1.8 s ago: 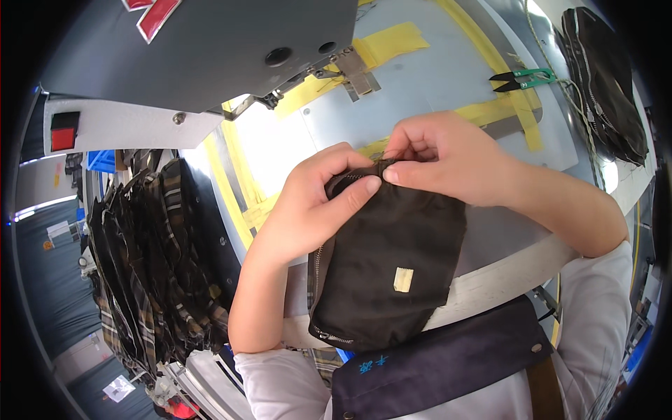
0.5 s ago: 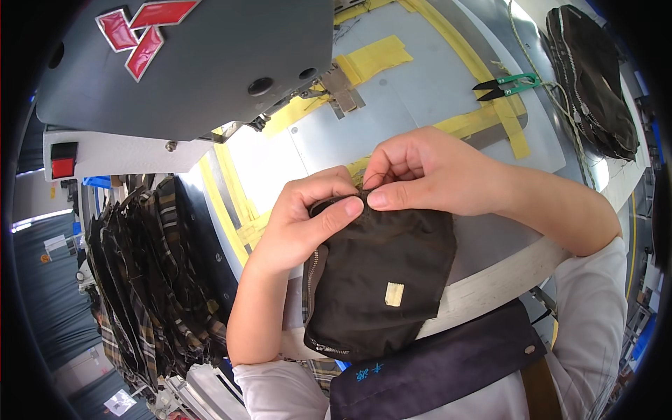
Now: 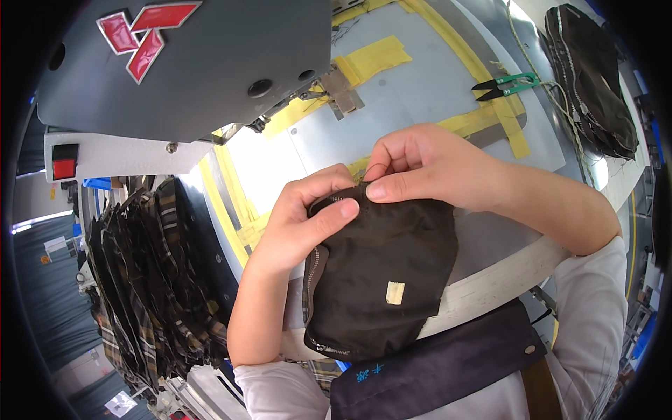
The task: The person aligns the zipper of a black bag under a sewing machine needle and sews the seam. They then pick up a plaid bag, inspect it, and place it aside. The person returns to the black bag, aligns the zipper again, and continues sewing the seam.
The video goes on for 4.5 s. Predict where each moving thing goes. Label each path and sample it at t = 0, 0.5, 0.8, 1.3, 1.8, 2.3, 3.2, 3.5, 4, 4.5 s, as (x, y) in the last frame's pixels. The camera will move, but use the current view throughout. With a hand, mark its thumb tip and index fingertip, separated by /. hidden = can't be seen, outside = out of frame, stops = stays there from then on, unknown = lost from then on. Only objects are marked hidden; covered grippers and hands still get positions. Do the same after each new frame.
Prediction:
black zippered bag with plaid back: (378, 273) (378, 272) (379, 273) (381, 272) (378, 272) (376, 271) (375, 271) (376, 271) (341, 269) (335, 281)
left hand: (359, 206)/(355, 206) (363, 212)/(357, 209) (366, 214)/(360, 207) (362, 206)/(360, 202) (367, 203)/(362, 201) (362, 198)/(363, 201) (375, 207)/(368, 199) (374, 208)/(367, 198) (348, 202)/(343, 174) (345, 220)/(347, 191)
right hand: (369, 194)/(367, 193) (372, 199)/(370, 193) (372, 200)/(370, 194) (373, 193)/(371, 192) (373, 193)/(373, 194) (374, 192)/(372, 188) (374, 187)/(381, 185) (374, 179)/(380, 184) (376, 171)/(392, 181) (379, 185)/(387, 200)

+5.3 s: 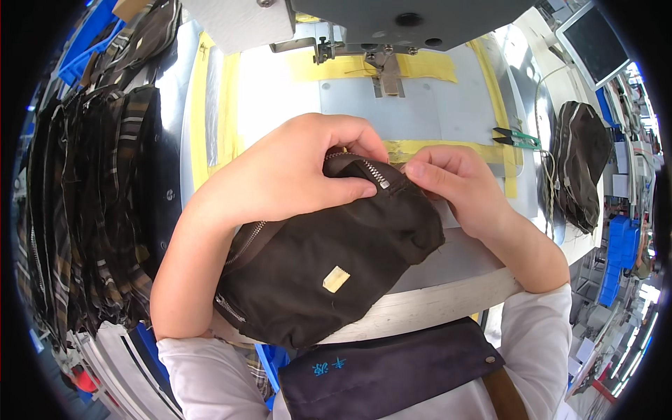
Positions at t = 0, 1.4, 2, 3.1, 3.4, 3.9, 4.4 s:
black zippered bag with plaid back: (328, 254) (336, 185) (338, 186) (356, 179) (379, 193) (383, 200) (381, 211)
left hand: (363, 193)/(372, 166) (296, 127)/(345, 93) (294, 132)/(349, 94) (309, 147)/(345, 82) (326, 164)/(342, 104) (345, 153)/(350, 108) (359, 142)/(352, 111)
right hand: (409, 163)/(398, 184) (403, 183)/(386, 201) (402, 182)/(385, 200) (428, 133)/(414, 145) (451, 93)/(435, 101) (452, 92)/(441, 99) (444, 104)/(433, 112)

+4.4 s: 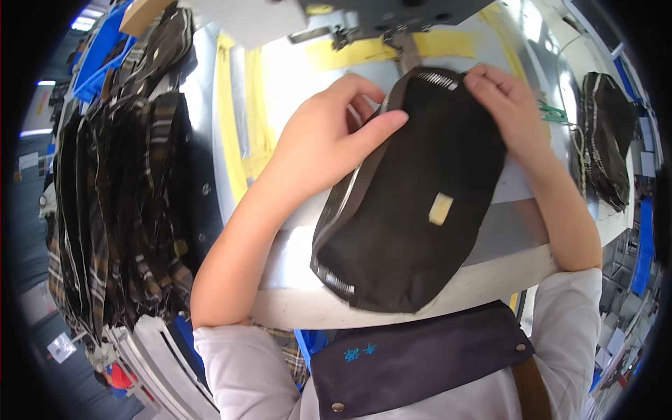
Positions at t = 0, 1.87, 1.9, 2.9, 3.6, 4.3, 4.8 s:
black zippered bag with plaid back: (415, 191) (623, 143) (621, 143) (510, 175) (548, 190) (459, 181) (454, 226)
left hand: (387, 124)/(377, 95) (402, 155)/(411, 128) (402, 155)/(413, 128) (413, 159)/(417, 114) (428, 189)/(444, 139) (401, 133)/(410, 135) (408, 157)/(407, 146)
right hand: (466, 80)/(457, 89) (580, 94)/(599, 83) (578, 93)/(598, 82) (590, 196)/(580, 154) (615, 245)/(616, 219) (423, 289)/(425, 282) (438, 137)/(438, 111)

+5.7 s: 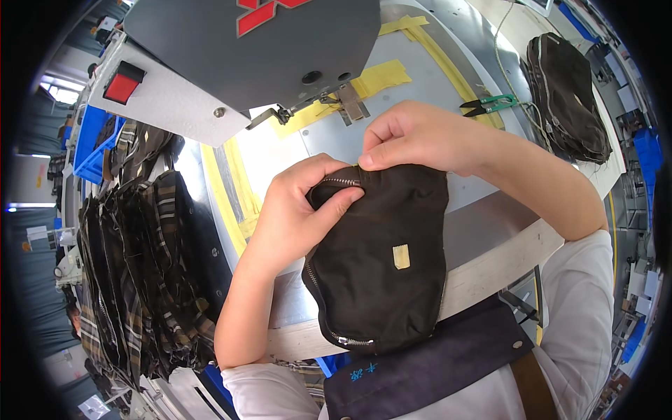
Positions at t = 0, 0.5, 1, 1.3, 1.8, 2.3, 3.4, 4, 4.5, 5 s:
black zippered bag with plaid back: (378, 257) (381, 248) (565, 94) stops
black zippered bag with plaid back: hidden hidden hidden hidden (80, 358) (97, 326) (369, 352) (418, 228) (409, 224) (380, 239)
left hand: (355, 194)/(351, 181) (354, 184)/(347, 166) (363, 193)/(362, 158) (364, 192)/(366, 161) (127, 290)/(114, 268) (97, 309)/(94, 304) (340, 283)/(341, 276) (380, 163)/(370, 151) (361, 166)/(354, 155) (351, 164)/(345, 149)
right hand: (364, 165)/(372, 174) (424, 189)/(401, 179) (603, 70)/(590, 58) (558, 58)/(554, 38) (493, 85)/(484, 74) (482, 105)/(473, 93) (463, 124)/(422, 126) (415, 163)/(414, 162) (389, 164)/(392, 169) (372, 152)/(369, 148)

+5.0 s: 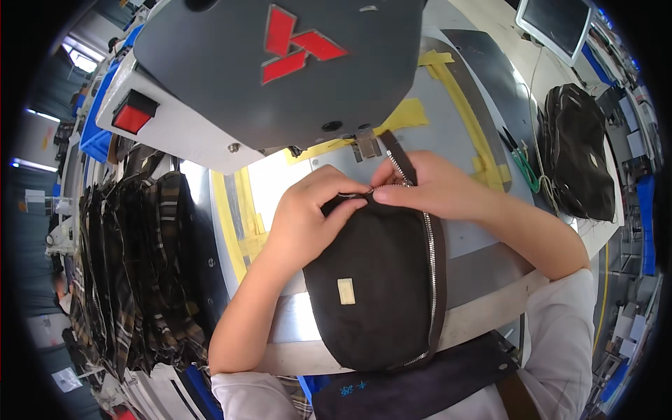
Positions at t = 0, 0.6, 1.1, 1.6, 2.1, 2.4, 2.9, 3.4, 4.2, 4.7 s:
black zippered bag with plaid back: (375, 281) (367, 275) (367, 273) (372, 271) (368, 272) stops
left hand: (358, 201)/(354, 186) (344, 211)/(352, 200) (351, 213)/(350, 197) (356, 208)/(357, 204) (343, 209)/(348, 196) (348, 211)/(344, 200) (345, 210)/(349, 198) (354, 211)/(349, 204) (347, 205)/(344, 196) (352, 208)/(350, 195)
right hand: (380, 194)/(377, 187) (369, 202)/(365, 197) (372, 205)/(368, 195) (367, 190)/(369, 184) (370, 195)/(372, 191) (377, 201)/(368, 190) (384, 204)/(372, 195) (371, 197)/(378, 197) (383, 186)/(372, 178) (375, 203)/(374, 195)

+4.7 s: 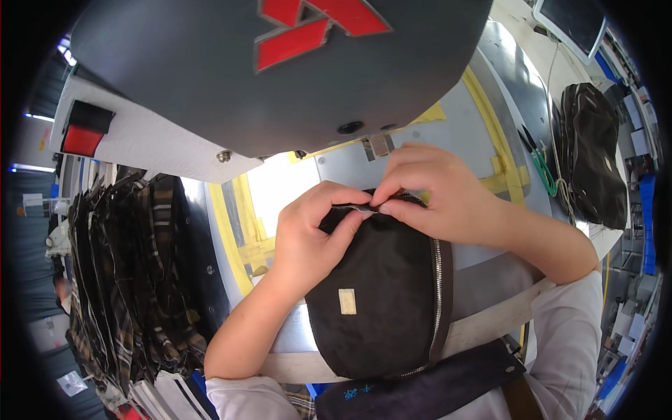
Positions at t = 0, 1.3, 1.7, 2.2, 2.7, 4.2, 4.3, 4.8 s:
left hand: (361, 212)/(360, 199) (365, 213)/(360, 197) (363, 211)/(357, 205) (363, 211)/(356, 204) (352, 202)/(346, 197) (358, 200)/(350, 197) (357, 199)/(351, 195) (357, 185)/(350, 180)
right hand: (388, 208)/(387, 200) (384, 205)/(387, 199) (382, 208)/(385, 201) (386, 202)/(392, 202) (382, 208)/(390, 201) (384, 209)/(396, 194) (386, 208)/(399, 194) (390, 181)/(394, 173)

